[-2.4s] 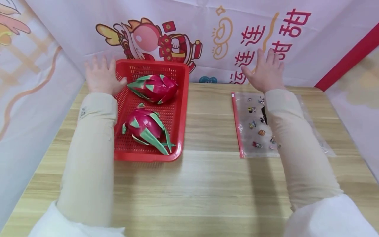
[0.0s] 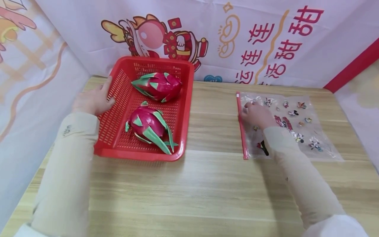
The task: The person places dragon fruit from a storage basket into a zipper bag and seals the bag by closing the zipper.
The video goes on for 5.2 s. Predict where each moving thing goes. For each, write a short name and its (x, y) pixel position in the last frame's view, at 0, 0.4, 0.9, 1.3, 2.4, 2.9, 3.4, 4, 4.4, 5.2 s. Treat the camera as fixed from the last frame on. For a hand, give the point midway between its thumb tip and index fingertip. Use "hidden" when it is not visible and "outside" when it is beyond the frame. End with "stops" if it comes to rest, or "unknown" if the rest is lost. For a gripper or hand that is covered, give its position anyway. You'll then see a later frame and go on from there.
clear cartoon-print zipper bag: (283, 126) (283, 126) (282, 125) (283, 125) (280, 118) (281, 113) (280, 113) (279, 112) stops
right hand: (239, 111) (236, 113) (238, 118) (238, 116) (242, 110) (244, 107) (244, 113) (247, 116) (251, 109) (257, 114)

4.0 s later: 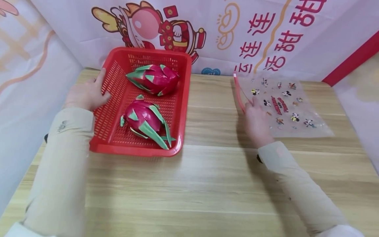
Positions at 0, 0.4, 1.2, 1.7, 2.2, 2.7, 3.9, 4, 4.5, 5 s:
left hand: (105, 79) (105, 79) (105, 79) (104, 79) (105, 79) (105, 79) (105, 80) (106, 80) (107, 81) (137, 88)
right hand: (246, 110) (251, 104) (256, 108) (251, 104) (251, 105) (253, 107) (254, 104) (254, 103) (254, 103) (258, 104)

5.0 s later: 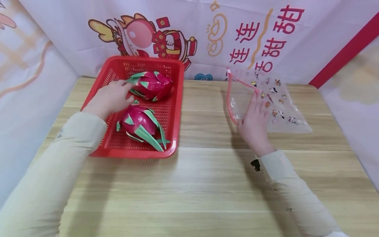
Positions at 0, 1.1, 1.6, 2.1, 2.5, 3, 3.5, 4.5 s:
dragon fruit with long green leaves: (139, 123) (139, 123) (139, 123) (138, 122) (138, 121) (137, 117) (138, 116) (141, 100)
left hand: (132, 93) (151, 116) (153, 117) (152, 118) (149, 118) (147, 108) (148, 115) (140, 96)

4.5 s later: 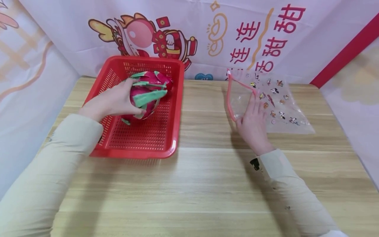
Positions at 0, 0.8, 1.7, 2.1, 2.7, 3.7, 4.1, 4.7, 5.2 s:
dragon fruit with long green leaves: (141, 100) (157, 77) (195, 81) (195, 73) (206, 72) (215, 103) (216, 107) (213, 106) (213, 101)
clear cartoon-print zipper bag: (267, 102) hidden (267, 101) (268, 100) (269, 98) (268, 97) (267, 97) (260, 98) (252, 100)
left hand: (140, 96) (148, 67) (183, 69) (184, 59) (196, 66) (209, 89) (213, 95) (212, 94) (207, 88)

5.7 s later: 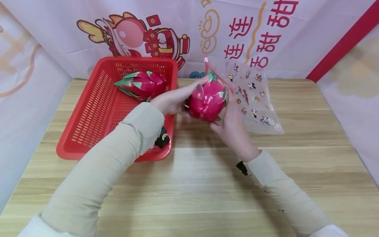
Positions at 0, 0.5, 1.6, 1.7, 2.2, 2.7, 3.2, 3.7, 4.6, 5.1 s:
dragon fruit with long green leaves: (208, 99) (210, 100) (216, 96) (217, 97) (214, 94) (212, 97) (211, 102) (210, 101) (213, 98) (214, 92)
clear cartoon-print zipper bag: (245, 97) (245, 99) (250, 100) (250, 99) (247, 102) (245, 102) (245, 106) (243, 109) (246, 109) (246, 105)
left hand: (201, 86) (204, 87) (209, 81) (209, 83) (205, 81) (203, 83) (201, 90) (199, 91) (202, 91) (200, 86)
right hand: (213, 104) (213, 104) (221, 102) (220, 102) (216, 111) (221, 112) (218, 112) (214, 111) (215, 110) (219, 111)

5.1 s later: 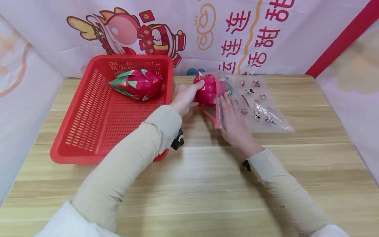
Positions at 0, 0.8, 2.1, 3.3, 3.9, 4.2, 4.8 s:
dragon fruit with long green leaves: (211, 90) (211, 90) (210, 92) (212, 94) (214, 95) (216, 95) (217, 97)
left hand: (197, 84) (195, 82) (195, 86) (197, 90) (199, 88) (203, 89) (206, 91)
right hand: (217, 110) (224, 110) (228, 110) (218, 106) (220, 100) (218, 101) unknown

